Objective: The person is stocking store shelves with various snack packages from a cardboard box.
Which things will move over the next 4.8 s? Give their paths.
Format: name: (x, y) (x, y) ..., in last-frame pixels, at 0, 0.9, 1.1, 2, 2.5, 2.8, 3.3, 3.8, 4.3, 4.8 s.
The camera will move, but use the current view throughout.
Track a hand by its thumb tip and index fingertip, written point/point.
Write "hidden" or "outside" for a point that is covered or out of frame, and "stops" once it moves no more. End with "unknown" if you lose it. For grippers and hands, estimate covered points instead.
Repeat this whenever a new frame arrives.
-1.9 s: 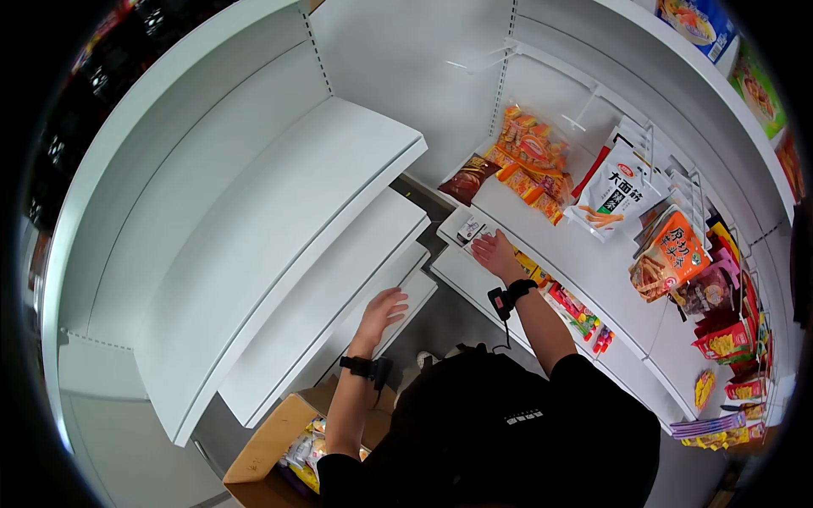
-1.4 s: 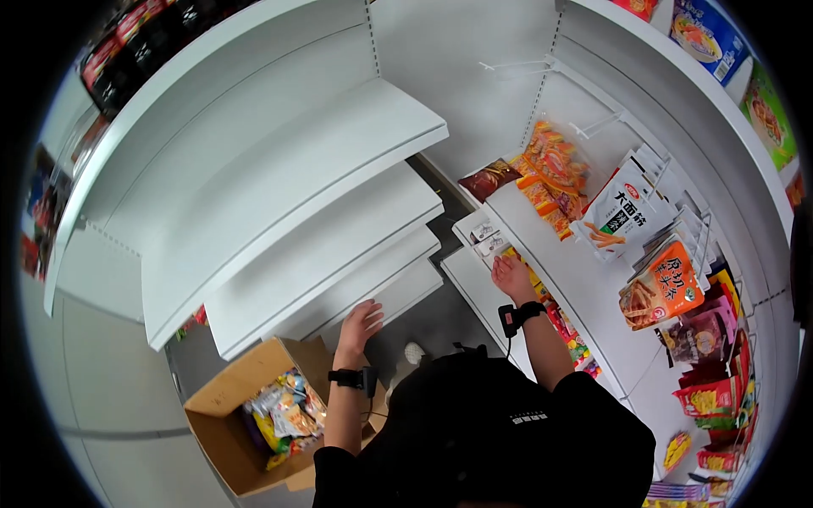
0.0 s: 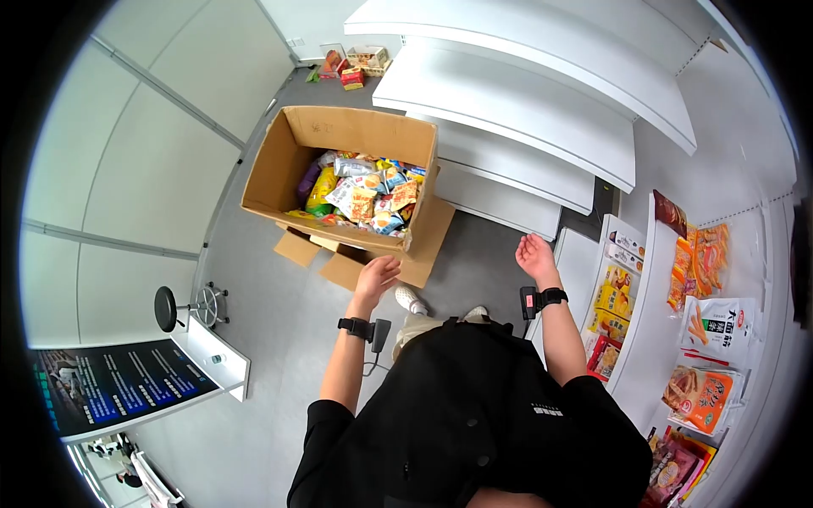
white yogurt snack bag with blue lettering: (356, 166) (356, 166) (356, 166) (356, 166) (356, 166) (345, 177) (340, 172) (332, 185) (317, 192) (326, 194)
left hand: (386, 257)/(394, 258) (310, 221)/(320, 221) (307, 215)/(317, 215) (330, 164)/(332, 174) (331, 171)/(335, 175) (328, 177)/(332, 181) (324, 172)/(329, 174) (309, 194)/(312, 195) (285, 206)/(290, 208) (285, 210)/(287, 216)
right hand: (532, 234)/(528, 236) (421, 196)/(423, 202) (410, 183)/(421, 192) (414, 153)/(416, 162) (414, 158)/(416, 166) (412, 164)/(415, 172) (413, 162)/(415, 169) (416, 166)/(418, 172) (363, 174)/(376, 156) (336, 212)/(339, 181)

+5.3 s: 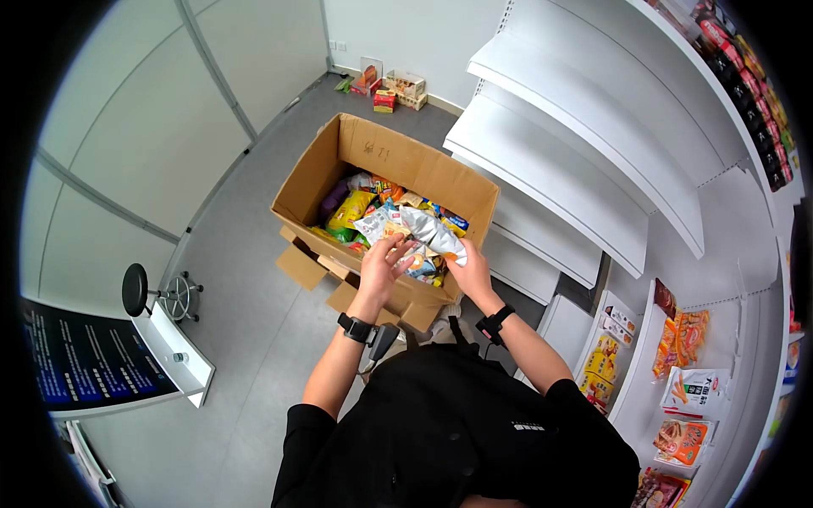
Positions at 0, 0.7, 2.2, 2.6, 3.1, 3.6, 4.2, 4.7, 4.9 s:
white yogurt snack bag with blue lettering: (432, 235) (489, 233) (630, 285) (633, 266) (636, 281) (665, 311) stops
left hand: (392, 239)/(400, 239) (480, 250)/(480, 247) (638, 288)/(632, 293) (640, 256)/(636, 264) (646, 254)/(642, 259) (653, 247)/(648, 251) (656, 252)/(651, 255) stops
right hand: (450, 259)/(459, 240) (504, 268)/(499, 255) (649, 305)/(641, 300) (648, 274)/(643, 271) (647, 284)/(645, 280) (673, 302)/(673, 306) (679, 303)/(675, 309) stops

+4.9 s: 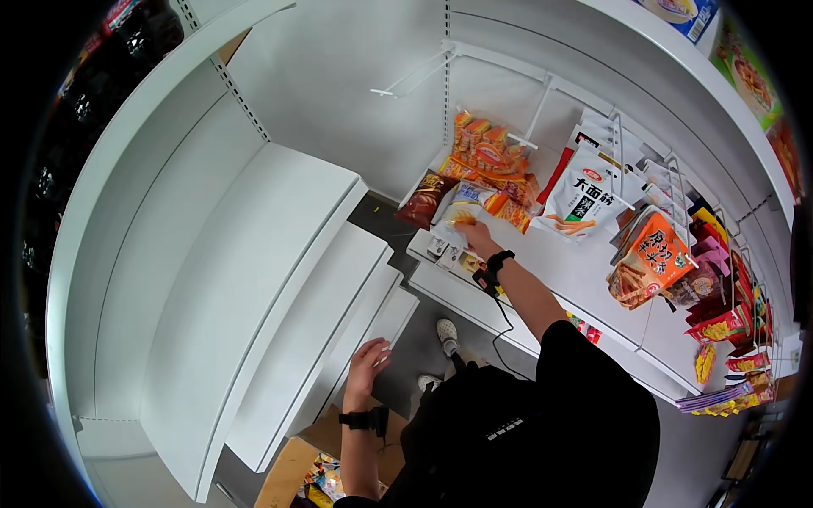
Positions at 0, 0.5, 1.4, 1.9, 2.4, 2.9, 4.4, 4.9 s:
white yogurt snack bag with blue lettering: (461, 212) (462, 211) (475, 221) stops
left hand: (379, 346)/(383, 341) (376, 357)/(381, 350) (378, 385)/(384, 378) (372, 417)/(378, 409) (413, 455)/(416, 448) (441, 494)/(442, 486) outside outside
right hand: (455, 223)/(461, 226) (454, 226)/(465, 232) (495, 244)/(484, 252) (492, 282)/(483, 289) (501, 304)/(494, 309) (495, 339)/(491, 344) (394, 487)/(393, 489) (353, 499)/(356, 501)

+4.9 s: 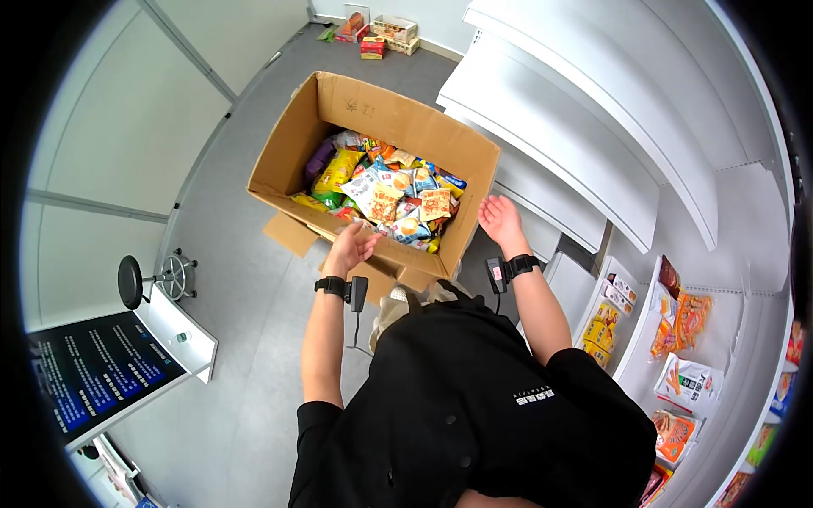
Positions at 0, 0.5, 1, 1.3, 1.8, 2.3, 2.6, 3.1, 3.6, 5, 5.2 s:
red-brown snack bag: hidden hidden hidden hidden (435, 208) (439, 201) (429, 197) (427, 182) (407, 198) (446, 177) (441, 174)
small beige and orange snack packet: (434, 203) (434, 203) (434, 203) (428, 193) (419, 197) (421, 195) (423, 189) hidden hidden hidden hidden
left hand: (360, 221)/(363, 225) (352, 206)/(356, 218) (350, 203)/(358, 215) (351, 202)/(360, 213) (351, 205)/(362, 214) (353, 203)/(365, 212) (354, 204)/(366, 212) (350, 214)/(363, 219) (380, 192)/(395, 198) (428, 193)/(441, 173) (427, 195)/(439, 175)
right hand: (500, 196)/(490, 197) (462, 166)/(454, 173) (453, 197)/(443, 204) (437, 186)/(433, 192) (443, 192)/(438, 198) (446, 194)/(444, 195) (441, 190)/(443, 191) (443, 172)/(442, 171) (440, 186)/(424, 189) (456, 171)/(448, 174) (452, 181)/(447, 175)

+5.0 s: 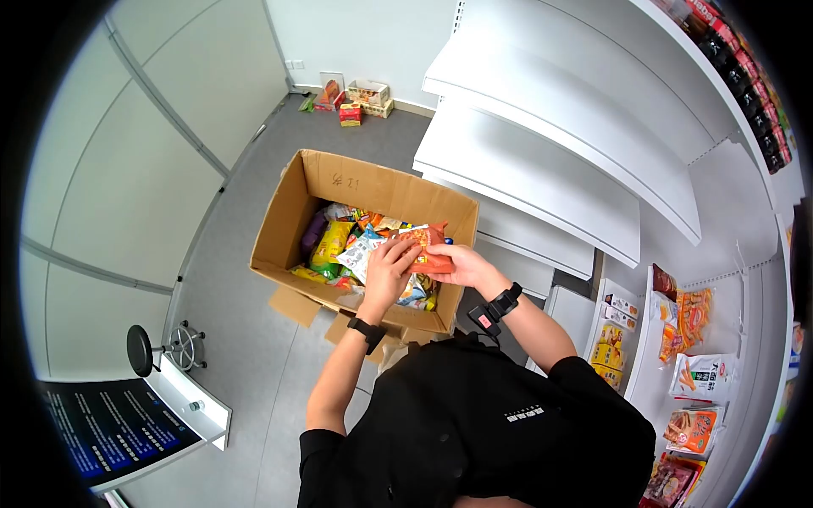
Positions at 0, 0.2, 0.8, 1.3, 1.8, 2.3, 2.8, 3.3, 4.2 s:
red-brown snack bag: (426, 249) (421, 246) (440, 165) (443, 151) stops
left hand: (411, 268)/(419, 249) (410, 269)/(418, 251) (380, 273)/(365, 251) (365, 292)/(350, 277) (362, 295)/(354, 288) (356, 301)/(353, 299) (362, 293)/(359, 292) (374, 286)/(370, 294) (336, 270)/(333, 276)
right hand: (432, 244)/(426, 247) (431, 253)/(426, 247) (451, 174)/(450, 171) (450, 156)/(450, 153) (457, 160)/(463, 167) (465, 222)/(468, 227) (464, 241)/(463, 244) stops

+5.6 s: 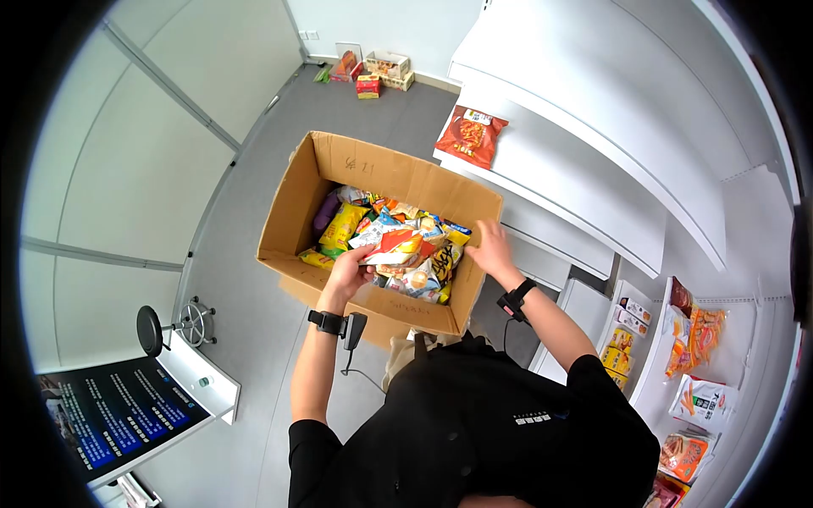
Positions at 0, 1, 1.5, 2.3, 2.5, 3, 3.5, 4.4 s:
orange and cream potato chip bag: (393, 246) (514, 292) (625, 330) (663, 288) (678, 267) (697, 234) (745, 192) (737, 166)
left hand: (369, 246)/(373, 252) (508, 310)/(505, 285) (629, 351)/(625, 334) (659, 324)/(659, 299) (674, 301)/(674, 275) (686, 260)/(687, 220) (681, 231)/(682, 202) (711, 222)/(706, 202)
right hand: (469, 247)/(479, 223) (525, 312)/(522, 292) (640, 354)/(635, 334) (673, 321)/(670, 303) (696, 291)/(690, 280) (722, 254)/(716, 245) (760, 215)/(756, 208) (749, 182)/(747, 176)

